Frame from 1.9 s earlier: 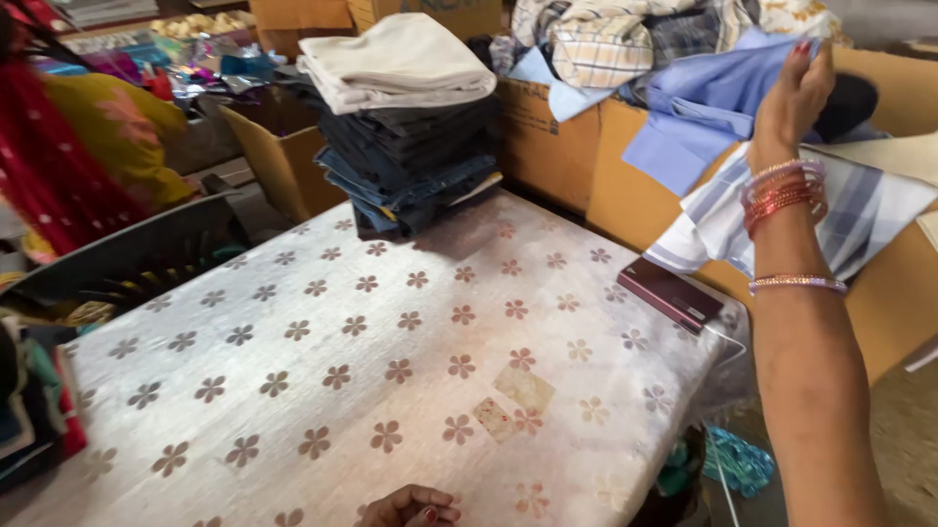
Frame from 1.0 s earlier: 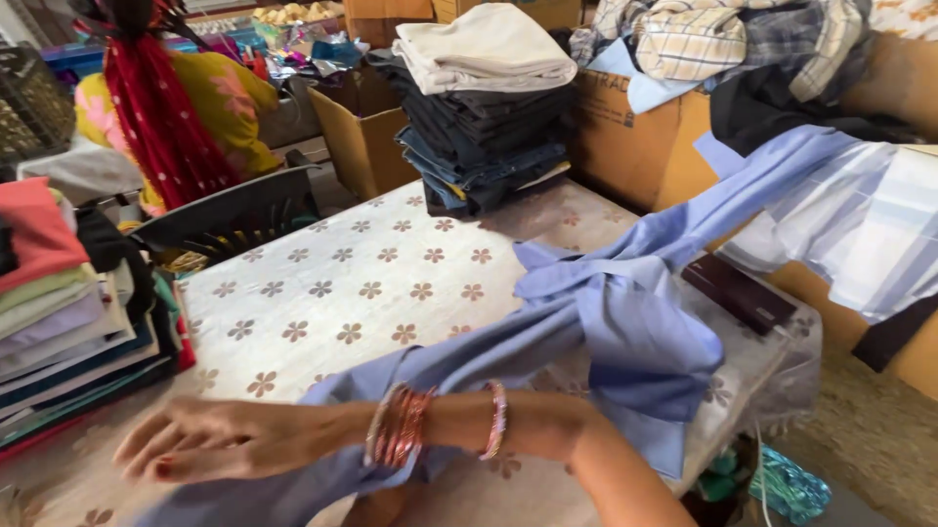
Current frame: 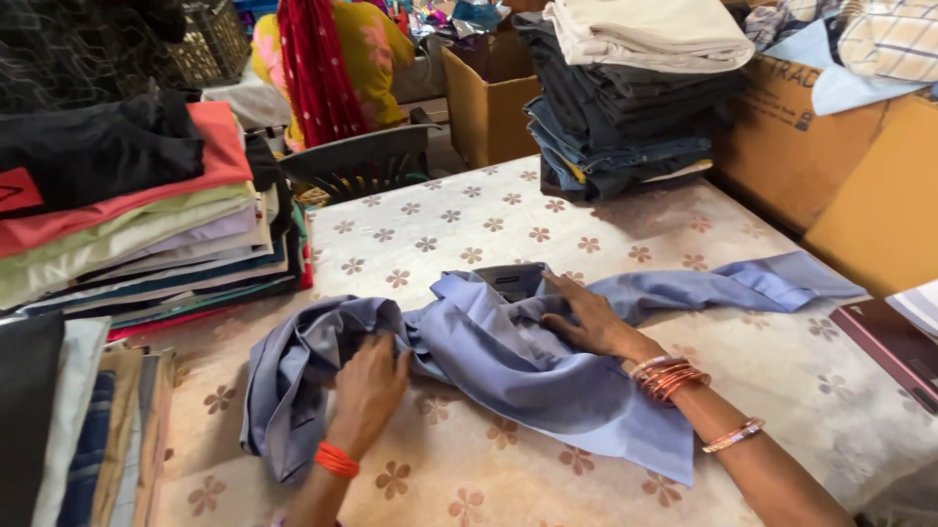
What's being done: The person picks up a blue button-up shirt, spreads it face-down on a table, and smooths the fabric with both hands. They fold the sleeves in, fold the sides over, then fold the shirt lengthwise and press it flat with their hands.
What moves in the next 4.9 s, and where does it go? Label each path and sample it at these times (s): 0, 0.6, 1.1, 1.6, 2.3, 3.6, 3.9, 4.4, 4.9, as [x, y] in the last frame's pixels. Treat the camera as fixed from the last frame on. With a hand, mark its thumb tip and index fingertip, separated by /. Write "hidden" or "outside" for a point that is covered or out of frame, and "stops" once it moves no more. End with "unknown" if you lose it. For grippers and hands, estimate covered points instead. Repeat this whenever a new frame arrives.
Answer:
blue button-up shirt: [491, 351] [471, 375] [452, 374] [393, 397] [408, 432] [431, 398] [434, 418] [400, 447] [394, 448]
left hand: [411, 350]/[382, 328] [405, 327]/[392, 299] [389, 318]/[386, 306] [286, 303]/[284, 292] [346, 371]/[349, 333] [166, 365]/[177, 318] [158, 391]/[174, 350] [403, 367]/[390, 323] [407, 371]/[400, 321]
right hand: [546, 320]/[546, 273] [525, 379]/[505, 357] [520, 364]/[511, 299] outside [483, 453]/[472, 368] [606, 283]/[596, 277] [578, 286]/[573, 295] [575, 491]/[555, 507] [543, 490]/[501, 476]

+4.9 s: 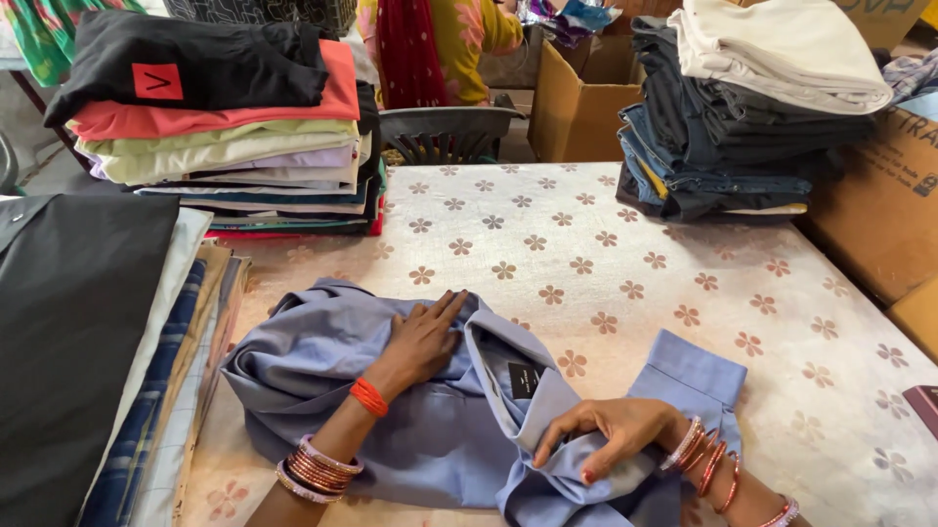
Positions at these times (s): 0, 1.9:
blue button-up shirt: [440, 410] outside
left hand: [461, 344]/[464, 295] outside
right hand: [585, 485]/[540, 462] outside

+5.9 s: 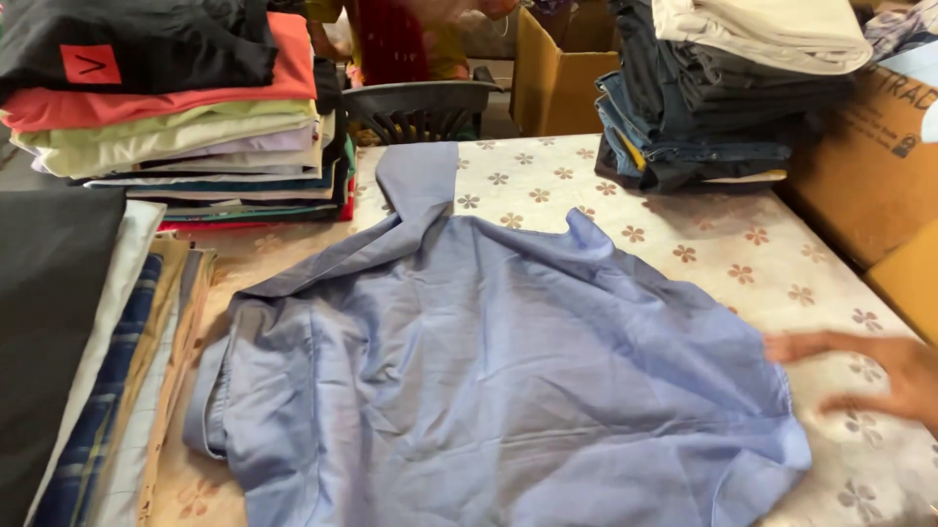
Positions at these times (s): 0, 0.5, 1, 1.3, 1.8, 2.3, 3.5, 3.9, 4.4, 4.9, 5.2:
blue button-up shirt: [506, 381] [491, 344] [499, 320] [498, 309] [496, 300] [489, 322] [493, 320] [499, 316] [502, 324] stops
right hand: [809, 395]/[773, 344] [569, 242]/[579, 206] [619, 193]/[618, 181] [612, 178]/[621, 167] [589, 190]/[585, 158] [589, 228]/[594, 205] [682, 289]/[697, 275] [666, 272]/[701, 252] [734, 265]/[751, 252] [728, 302]/[765, 286] [691, 304]/[718, 285]

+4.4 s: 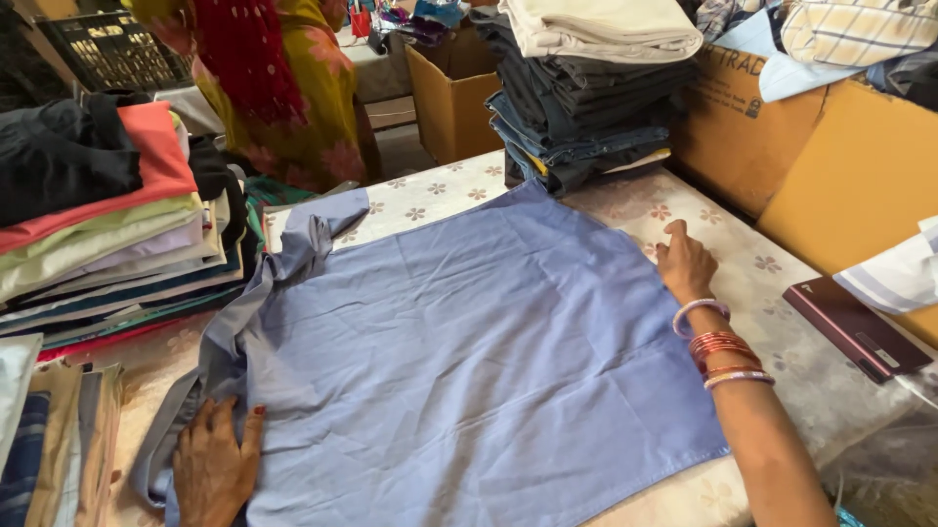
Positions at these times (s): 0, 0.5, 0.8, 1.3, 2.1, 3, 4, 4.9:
blue button-up shirt: [447, 366] [447, 366] [450, 360] [453, 360] [433, 339] [441, 352] [438, 348] [435, 356]
right hand: [657, 242]/[668, 226] [659, 282]/[688, 258] [627, 291]/[647, 266] [682, 245]/[701, 229] [584, 338]/[567, 321] [658, 259]/[643, 249] [636, 247]/[629, 231] [625, 269]/[624, 245]

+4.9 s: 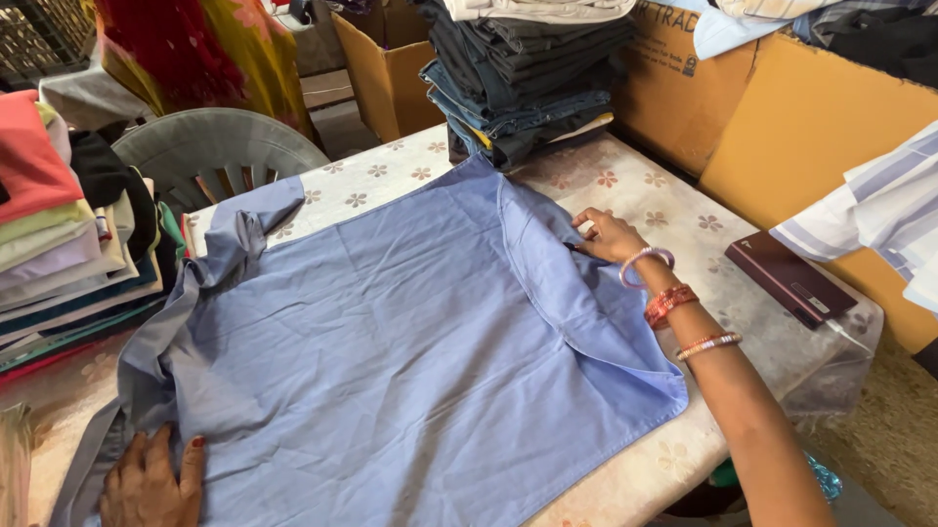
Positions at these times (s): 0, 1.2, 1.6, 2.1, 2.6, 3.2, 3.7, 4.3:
right hand: [577, 246]/[575, 223] [595, 238]/[594, 220] [596, 230]/[592, 214] [600, 224]/[596, 222] [590, 216]/[579, 203] [574, 348]/[572, 318] [666, 333]/[661, 311] [714, 336]/[708, 310]

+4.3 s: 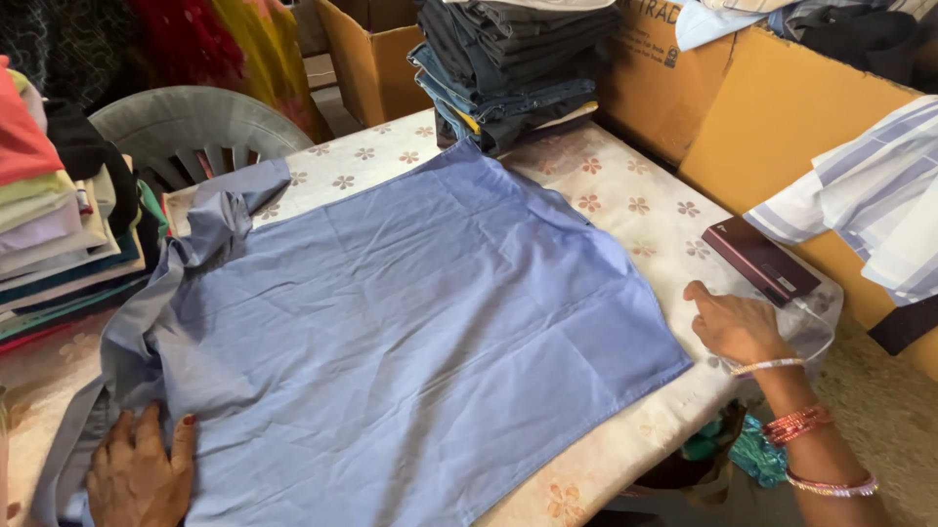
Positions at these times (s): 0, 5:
left hand: [193, 420]/[155, 405] outside

